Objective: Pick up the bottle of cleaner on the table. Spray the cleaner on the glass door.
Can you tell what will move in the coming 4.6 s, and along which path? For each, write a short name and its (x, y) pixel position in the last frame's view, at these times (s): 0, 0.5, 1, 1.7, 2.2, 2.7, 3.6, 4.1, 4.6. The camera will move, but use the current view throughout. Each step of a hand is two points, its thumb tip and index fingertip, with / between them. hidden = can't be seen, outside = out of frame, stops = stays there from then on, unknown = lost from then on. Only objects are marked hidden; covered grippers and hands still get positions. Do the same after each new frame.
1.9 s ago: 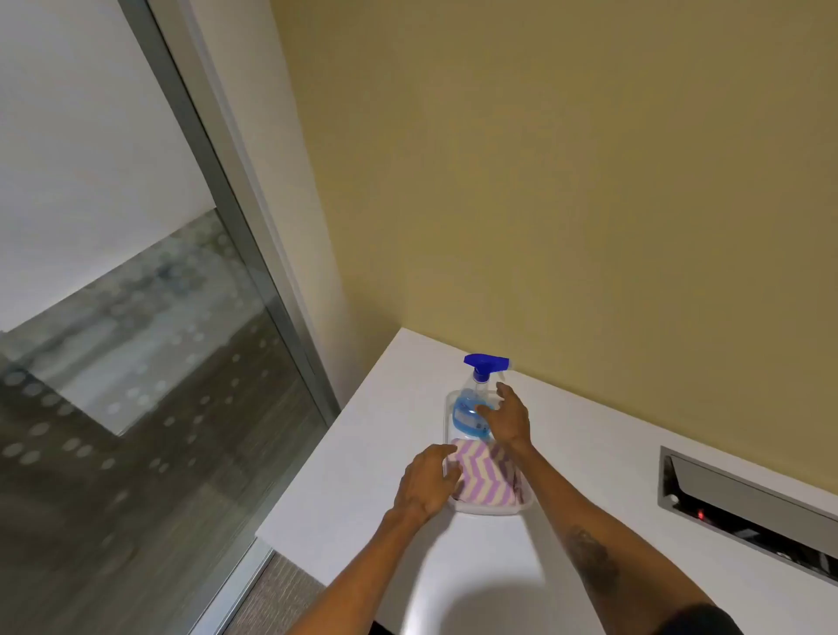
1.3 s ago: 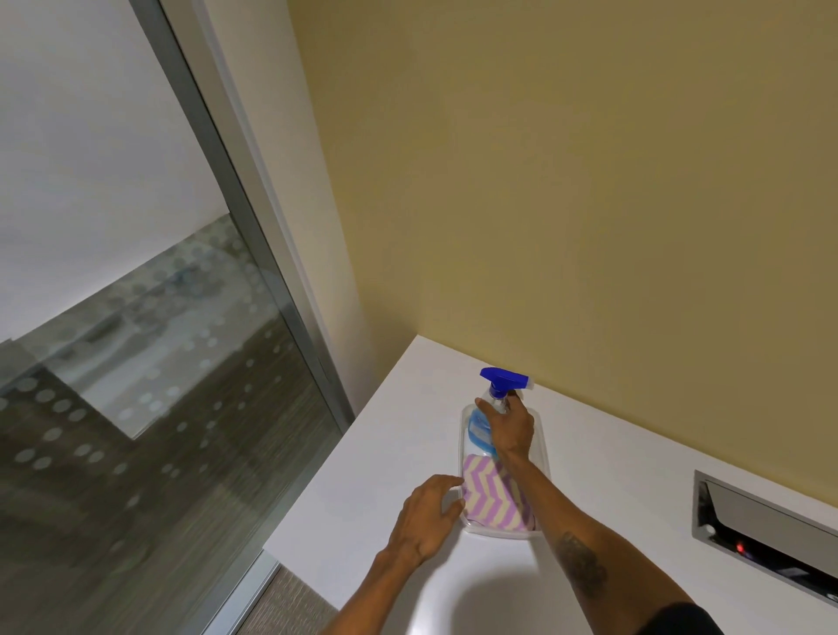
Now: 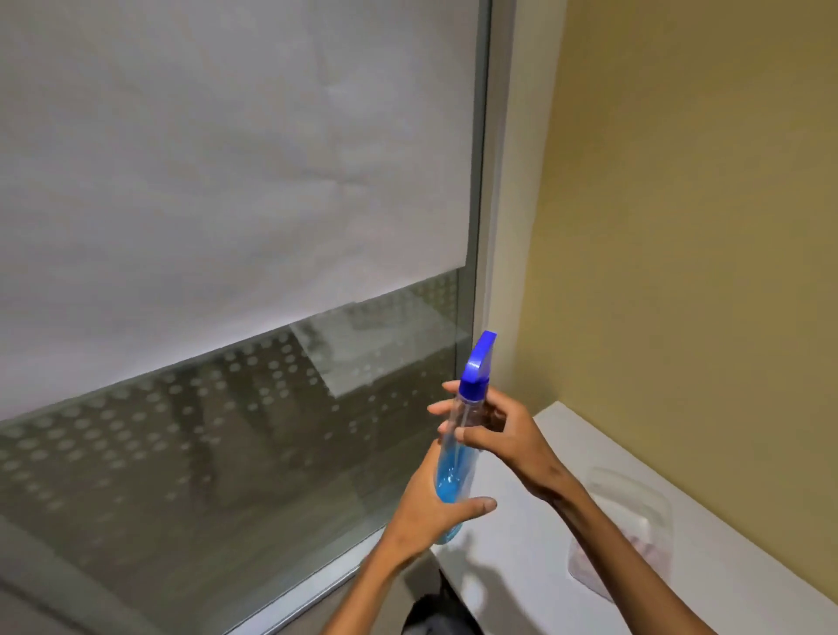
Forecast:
spray bottle of blue cleaner: (461, 445) (58, 612) outside hidden hidden hidden hidden hidden outside
left hand: (492, 499)/(460, 428) outside/(84, 583) outside unknown
right hand: (448, 424)/(440, 386) outside/(14, 511) outside unknown

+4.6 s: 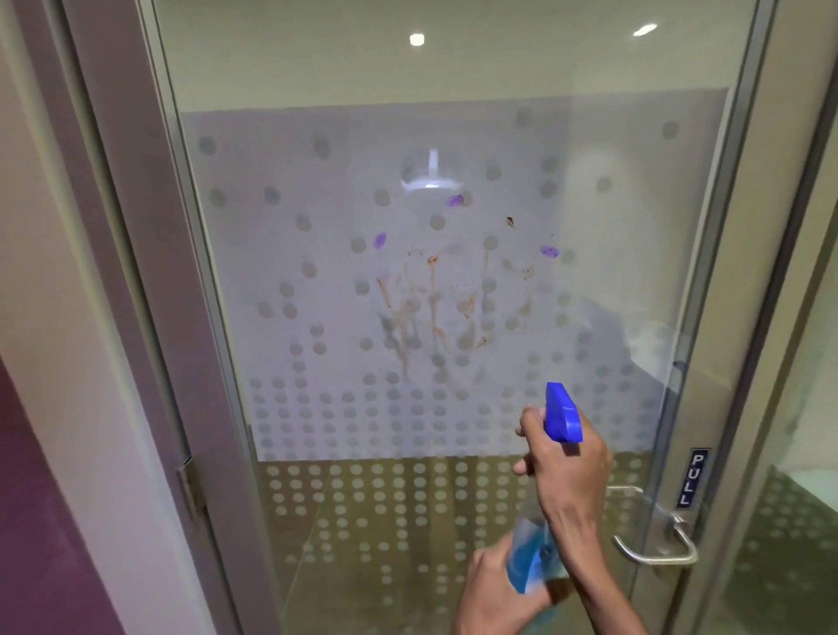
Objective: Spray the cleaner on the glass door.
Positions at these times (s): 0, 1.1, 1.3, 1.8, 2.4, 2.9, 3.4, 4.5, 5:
spray bottle of blue cleaner: (541, 501) (476, 432) (470, 411) (462, 462) (454, 460) (471, 448) (476, 416) (473, 498) (535, 516)
left hand: (576, 583)/(555, 526) (339, 240)/(363, 244) (338, 227)/(303, 179) (306, 311)/(288, 280) (389, 384)/(408, 382) (504, 472)/(487, 444) (487, 433)/(483, 407) (492, 513)/(479, 476) (555, 539)/(535, 489)
right hand: (529, 414)/(531, 437) (444, 318)/(449, 338) (435, 290)/(441, 314) (436, 338)/(438, 364) (438, 333)/(441, 357) (453, 319)/(457, 343) (444, 289)/(460, 312) (434, 376)/(442, 403) (516, 401)/(517, 433)

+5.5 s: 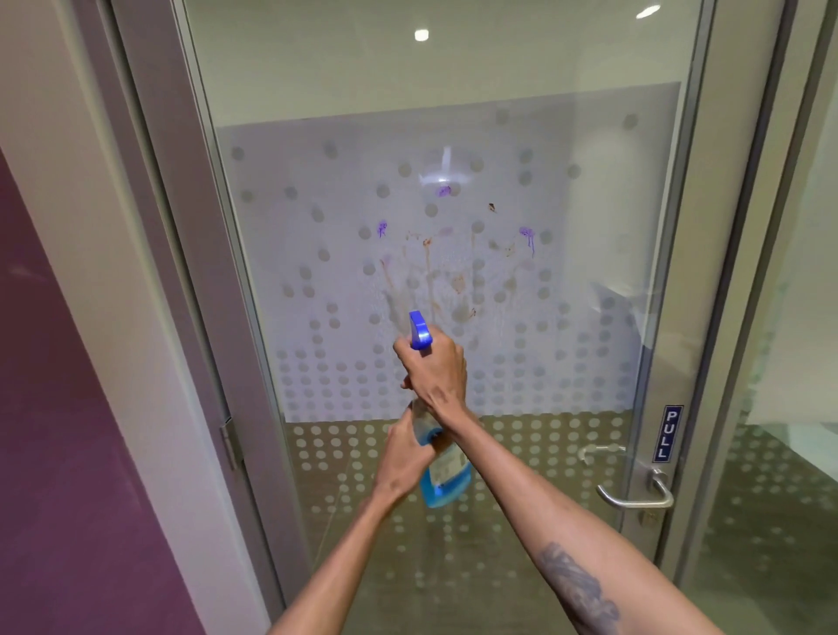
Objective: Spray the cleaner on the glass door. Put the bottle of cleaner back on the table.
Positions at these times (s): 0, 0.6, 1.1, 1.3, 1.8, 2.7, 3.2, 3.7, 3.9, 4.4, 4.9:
spray bottle of blue cleaner: (433, 420) (496, 388) (507, 392) (478, 354) (509, 373) outside outside outside outside outside outside
left hand: (445, 437)/(438, 411) (509, 411)/(503, 382) (528, 406)/(516, 379) (505, 369)/(492, 340) (541, 391)/(523, 360) outside outside outside outside outside outside
right hand: (403, 341)/(413, 360) (488, 295)/(494, 323) (486, 292)/(495, 316) (462, 254)/(476, 281) (498, 280)/(514, 299) outside outside outside outside outside outside

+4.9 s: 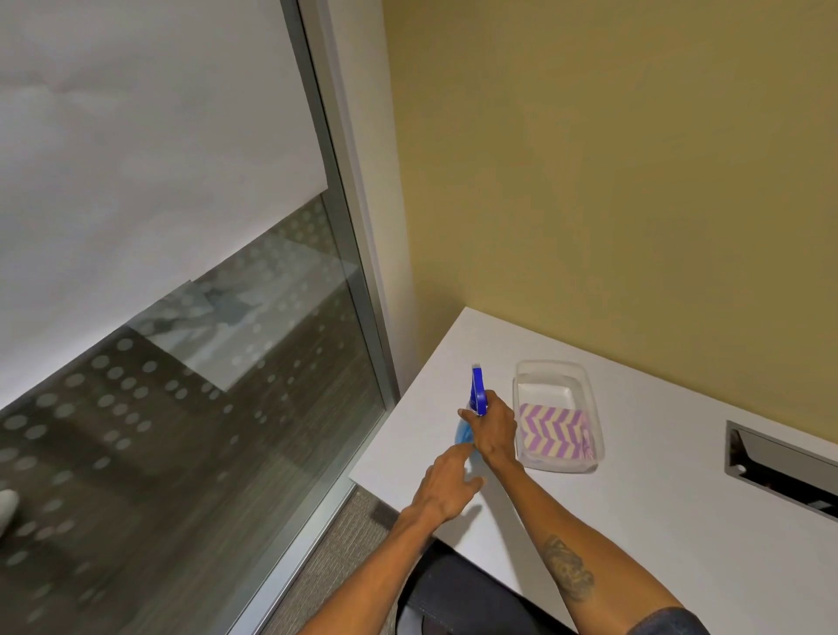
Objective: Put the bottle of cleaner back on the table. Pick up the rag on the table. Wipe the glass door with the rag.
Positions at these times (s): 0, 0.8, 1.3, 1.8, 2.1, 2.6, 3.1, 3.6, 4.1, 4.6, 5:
purple and white zigzag rag: (555, 433) (555, 433) (555, 433) (552, 433) (555, 425) (535, 476) outside hidden hidden hidden hidden
left hand: (483, 474)/(473, 440) (536, 479)/(523, 442) (538, 477)/(538, 438) (547, 478)/(538, 433) (561, 442)/(541, 407) (501, 471)/(471, 416) outside unknown
right hand: (463, 409)/(481, 400) (565, 425)/(562, 407) (540, 431)/(546, 401) (547, 428)/(548, 408) (558, 416)/(559, 402) (520, 457)/(521, 439) outside unknown

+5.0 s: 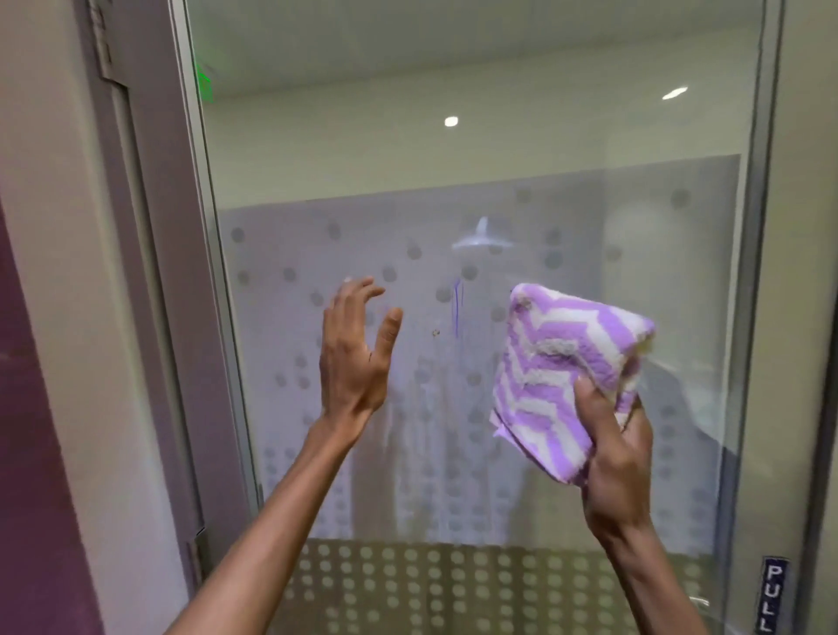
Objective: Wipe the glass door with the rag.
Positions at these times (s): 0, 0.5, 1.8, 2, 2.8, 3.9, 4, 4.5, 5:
purple and white zigzag rag: (566, 380) (561, 309) (385, 329) (434, 330) (414, 306) (452, 302) (427, 348) (575, 359) (378, 474)
left hand: (391, 308)/(378, 289) (351, 288)/(322, 242) (332, 292)/(323, 252) (330, 290)/(323, 251) (322, 292)/(323, 254) (335, 299)/(319, 262) stops
right hand: (581, 380)/(574, 358) (508, 319)/(566, 278) (350, 361)/(352, 307) (415, 356)/(407, 304) (372, 330)/(383, 277) (409, 328)/(421, 274) (386, 387)/(394, 337) (535, 362)/(553, 319) (352, 504)/(342, 463)

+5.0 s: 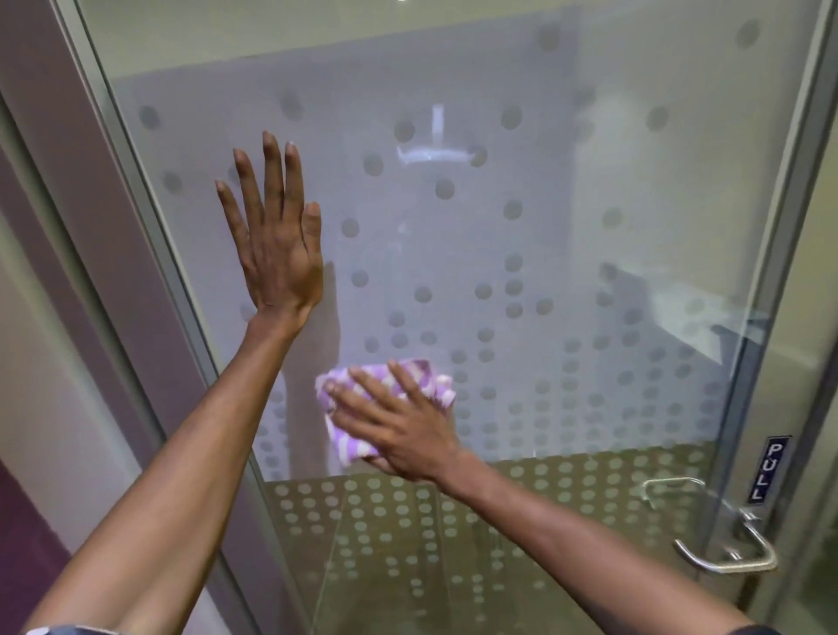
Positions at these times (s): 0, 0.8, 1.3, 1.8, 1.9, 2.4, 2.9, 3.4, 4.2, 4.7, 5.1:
purple and white zigzag rag: (382, 407) (698, 350) (479, 413) (371, 407) (409, 375) (659, 313) (482, 156) (655, 230) (377, 171) (376, 353) (434, 368)
right hand: (358, 442)/(340, 400) (649, 358)/(673, 314) (438, 399)/(484, 367) (335, 419)/(340, 373) (363, 389)/(377, 341) (638, 260)/(692, 247) (426, 181)/(446, 110) (597, 203)/(651, 160) (330, 216)/(329, 154) (329, 382)/(331, 329) (390, 396)/(395, 341)

